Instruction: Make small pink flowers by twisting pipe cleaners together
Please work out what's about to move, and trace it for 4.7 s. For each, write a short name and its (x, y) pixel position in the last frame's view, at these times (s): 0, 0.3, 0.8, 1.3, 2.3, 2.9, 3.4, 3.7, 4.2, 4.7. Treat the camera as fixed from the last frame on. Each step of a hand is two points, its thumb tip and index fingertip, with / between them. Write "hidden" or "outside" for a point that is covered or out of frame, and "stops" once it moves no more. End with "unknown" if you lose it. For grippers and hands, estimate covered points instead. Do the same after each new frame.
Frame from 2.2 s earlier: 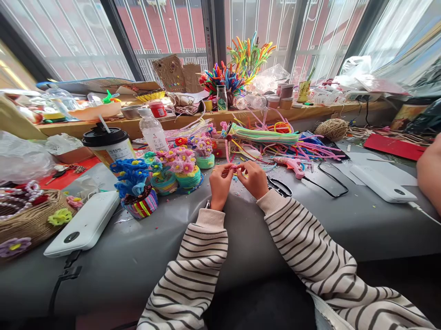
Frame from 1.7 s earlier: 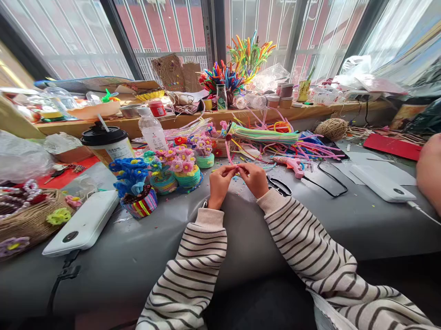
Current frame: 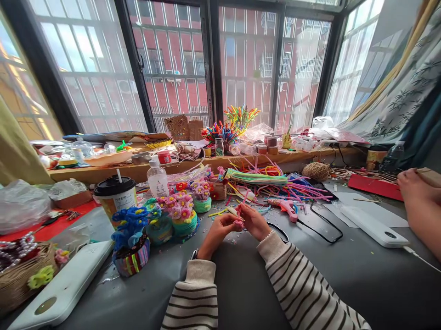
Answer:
pink pipe cleaner flower: (239, 223) (240, 224) (231, 217) (224, 210) (228, 212) stops
left hand: (241, 224)/(242, 222) (242, 228)/(243, 227) (230, 216)/(230, 217) (222, 208)/(223, 209) (230, 214)/(228, 213) (230, 215)/(228, 213) (232, 217)/(231, 215) stops
right hand: (242, 205)/(239, 207) (251, 199)/(250, 200) (254, 196)/(250, 203) unknown

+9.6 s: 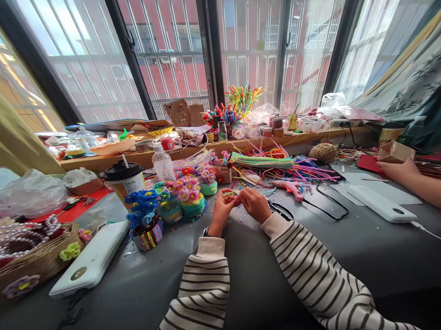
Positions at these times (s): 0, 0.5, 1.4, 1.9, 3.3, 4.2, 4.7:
pink pipe cleaner flower: (236, 197) (235, 196) (236, 194) (239, 196) (220, 190) (234, 191) (237, 193)
left hand: (240, 198)/(232, 192) (240, 199)/(234, 192) (236, 195)/(233, 191) (236, 195)/(237, 191) (219, 188)/(218, 187) (234, 195)/(230, 182) (234, 194)/(235, 186)
right hand: (240, 197)/(241, 201) (239, 196)/(240, 200) (239, 192)/(240, 202) (246, 188)/(246, 192) (255, 183)/(242, 191) (244, 191)/(240, 197) (241, 192)/(240, 197)

